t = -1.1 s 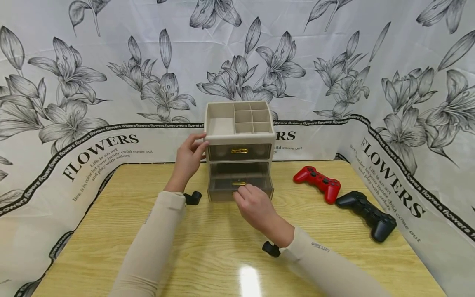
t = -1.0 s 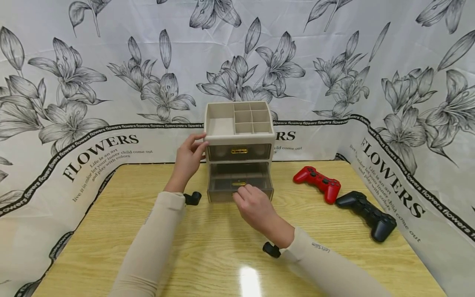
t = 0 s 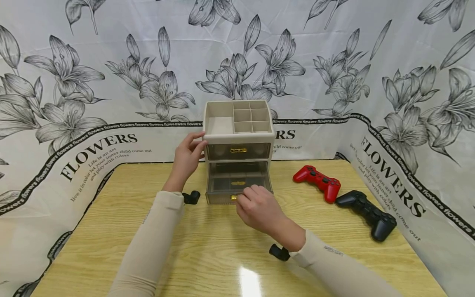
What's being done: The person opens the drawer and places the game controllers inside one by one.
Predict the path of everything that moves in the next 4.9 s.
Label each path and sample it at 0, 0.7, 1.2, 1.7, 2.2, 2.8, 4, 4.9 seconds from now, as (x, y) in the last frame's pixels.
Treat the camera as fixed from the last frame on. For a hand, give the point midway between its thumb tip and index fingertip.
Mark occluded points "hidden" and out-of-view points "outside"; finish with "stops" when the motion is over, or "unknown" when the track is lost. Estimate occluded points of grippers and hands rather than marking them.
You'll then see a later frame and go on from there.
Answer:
right hand: (248, 200) (269, 184) (281, 176) (288, 176) (295, 175) (303, 173) (317, 173) (322, 178)

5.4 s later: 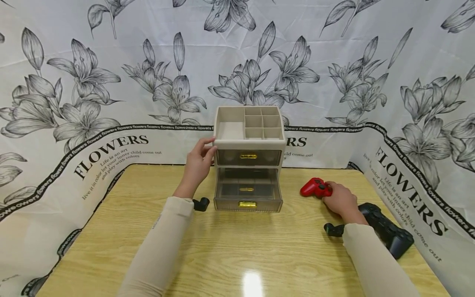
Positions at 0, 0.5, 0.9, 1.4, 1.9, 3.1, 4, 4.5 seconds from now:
red game controller: (324, 190) (325, 191) (319, 186) (310, 178) (306, 172) (282, 170) (260, 169) (249, 171)
right hand: (332, 190) (332, 190) (327, 184) (317, 177) (314, 172) (292, 167) (271, 166) (261, 167)

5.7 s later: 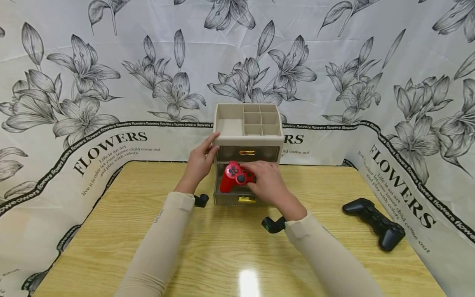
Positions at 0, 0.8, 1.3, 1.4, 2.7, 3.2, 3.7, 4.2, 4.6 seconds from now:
right hand: (251, 174) (250, 180) (250, 182) (250, 182) (256, 186) (253, 192) (251, 199) stops

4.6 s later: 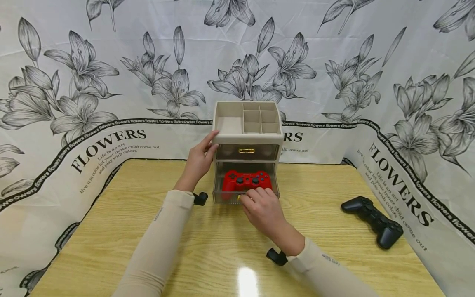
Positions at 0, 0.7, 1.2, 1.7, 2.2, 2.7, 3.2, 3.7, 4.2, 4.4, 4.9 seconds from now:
translucent drawer with gold handle: (246, 190) (246, 187) (248, 183) (247, 180) (246, 176) (246, 172) (246, 170) stops
right hand: (251, 198) (248, 194) (250, 189) (249, 183) (248, 178) (249, 173) (250, 170) (250, 168) (249, 168) (250, 170) (251, 180)

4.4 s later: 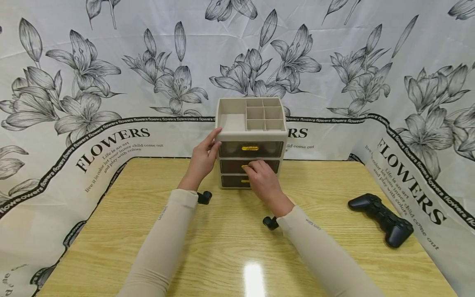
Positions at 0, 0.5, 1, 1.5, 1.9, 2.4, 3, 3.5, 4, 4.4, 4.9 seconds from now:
translucent drawer with gold handle: (249, 181) (249, 181) (249, 181) (249, 181) (249, 182) (249, 180) (248, 184) (248, 187) (248, 191) (249, 194) (249, 196)
right hand: (254, 168) (254, 178) (257, 178) (260, 178) (260, 178) (260, 176) (261, 181) (261, 187) (260, 191) (261, 195) (261, 198)

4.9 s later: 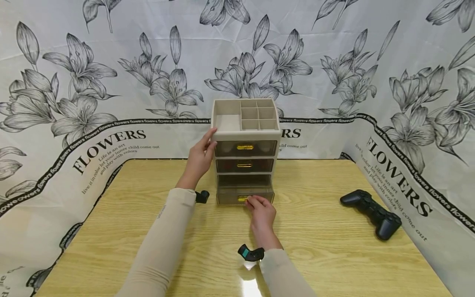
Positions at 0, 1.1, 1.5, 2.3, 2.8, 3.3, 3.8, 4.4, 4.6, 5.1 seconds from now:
right hand: (257, 195) (266, 198) (276, 199) (290, 201) (307, 197) (325, 194) (337, 193) (353, 190) (357, 191) (365, 195)

